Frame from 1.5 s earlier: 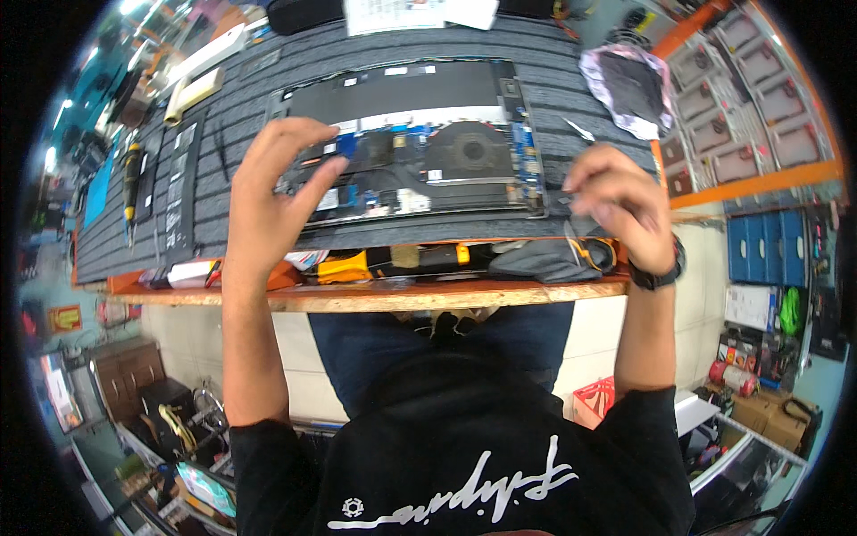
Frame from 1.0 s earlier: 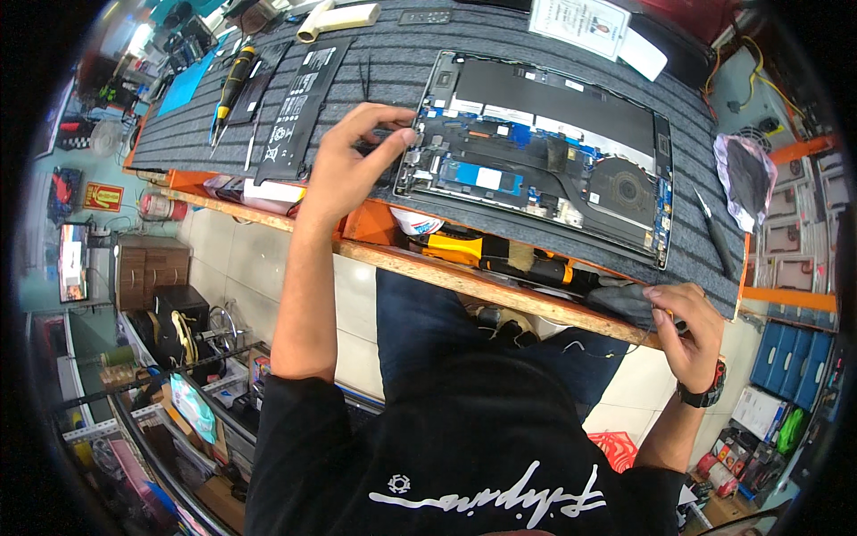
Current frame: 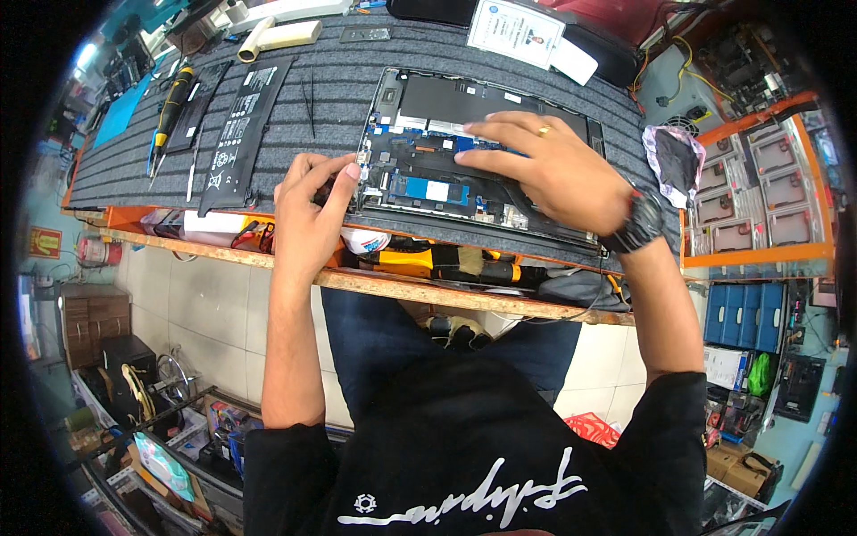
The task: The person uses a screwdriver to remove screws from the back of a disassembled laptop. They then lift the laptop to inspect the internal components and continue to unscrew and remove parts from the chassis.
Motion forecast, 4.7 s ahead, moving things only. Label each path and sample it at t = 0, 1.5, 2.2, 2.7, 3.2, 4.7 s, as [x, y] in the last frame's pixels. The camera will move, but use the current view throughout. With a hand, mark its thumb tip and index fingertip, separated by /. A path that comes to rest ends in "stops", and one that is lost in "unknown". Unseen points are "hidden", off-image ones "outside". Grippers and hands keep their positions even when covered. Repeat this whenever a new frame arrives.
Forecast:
piece of black tape: hidden [523, 160] [515, 155] [502, 154] stops
right hand: [519, 172]/[484, 154] [561, 176]/[530, 169] [519, 159]/[517, 150] [504, 139]/[507, 135] [510, 132]/[512, 131] [509, 146]/[515, 145]

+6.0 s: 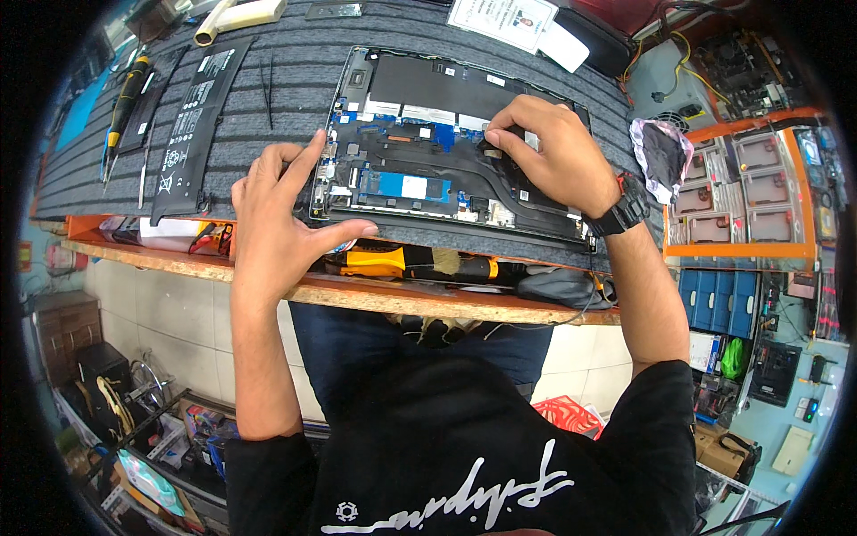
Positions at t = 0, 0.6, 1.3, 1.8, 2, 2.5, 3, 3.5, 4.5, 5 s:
dark gray screwdriver: hidden hidden hidden hidden hidden [647, 223] [696, 209] [669, 143] [651, 153] [651, 161]
piece of black tape: [490, 146] [491, 141] [448, 72] [348, 53] [310, 51] [231, 55] stops
left hand: [366, 235]/[322, 136] [364, 236]/[322, 139] [379, 224]/[317, 138] [372, 201]/[325, 140] [354, 195]/[318, 142] [339, 181]/[319, 145] [301, 163]/[297, 141] [351, 6]/outside [348, 28]/[355, 7] [353, 25]/[361, 5]
right hand: [496, 137]/[496, 134] [503, 128]/[507, 129] [438, 60]/[439, 64] [235, 54]/[242, 49] [219, 84]/[238, 71] [653, 199]/[656, 189] [695, 206]/[693, 197] [683, 140]/[697, 107] [653, 167]/[683, 125] [630, 177]/[688, 139]

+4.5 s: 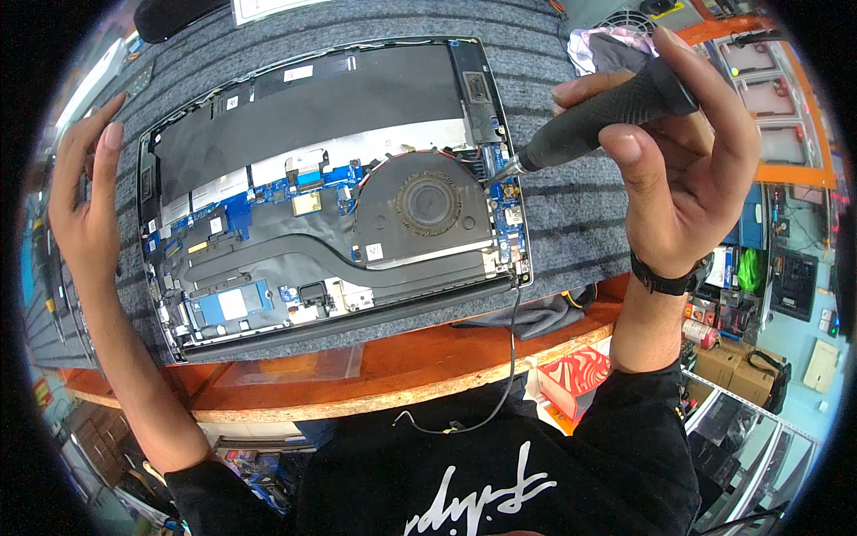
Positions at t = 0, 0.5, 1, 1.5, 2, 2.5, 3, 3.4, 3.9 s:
dark gray screwdriver: [596, 121] [599, 146] [618, 165] [575, 154] [566, 188] [577, 144] [576, 154] [540, 31] hidden
tiny screw: hidden hidden hidden hidden hidden hidden [485, 195] [334, 197] [151, 113]
left hand: [115, 136]/[117, 101] [114, 133]/[117, 98] [111, 131]/[114, 99] [119, 124]/[121, 93] [119, 125]/[121, 96] [123, 123]/[124, 95] [124, 124]/[124, 93] [177, 177]/[170, 120] [148, 138]/[156, 107]
right hand: [613, 135]/[665, 31] [567, 161]/[690, 69] [589, 151]/[618, 96] [590, 152]/[572, 114] [625, 170]/[568, 112] [582, 128]/[569, 98] [593, 137]/[564, 99] [618, 45]/outside unknown

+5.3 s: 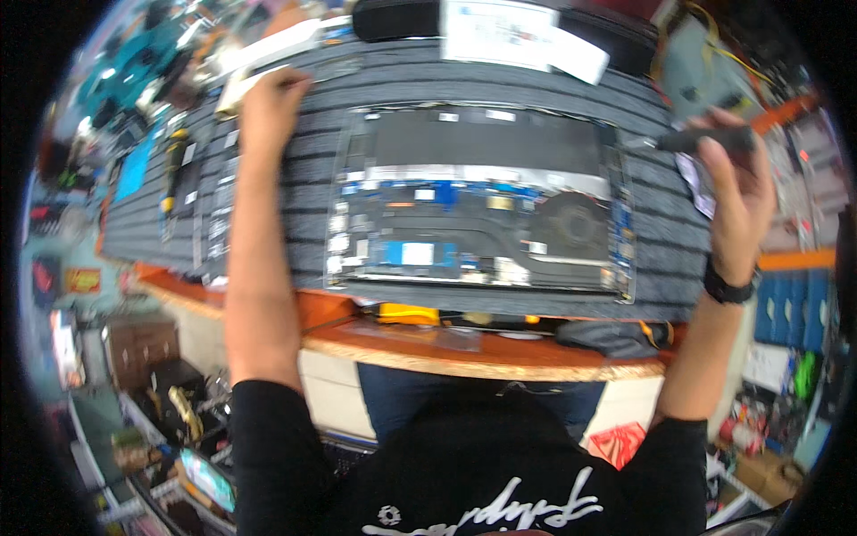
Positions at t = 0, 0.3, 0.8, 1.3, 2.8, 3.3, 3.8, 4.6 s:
dark gray screwdriver: [696, 139] [693, 139] [699, 134] [654, 149] [582, 198] [561, 226] [536, 243] [554, 227]
left hand: [302, 84]/[300, 78] [306, 68]/[302, 67] [290, 53]/[279, 55] [306, 83]/[303, 72] [304, 86]/[305, 70] [323, 92]/[321, 81] [337, 85]/[331, 80] [349, 82]/[345, 80]
right hand: [703, 144]/[707, 108] [704, 143]/[709, 114] [708, 143]/[727, 94] [649, 158]/[701, 94] [577, 230]/[636, 121] [539, 262]/[549, 183] [566, 237]/[573, 211] [558, 230]/[582, 185]

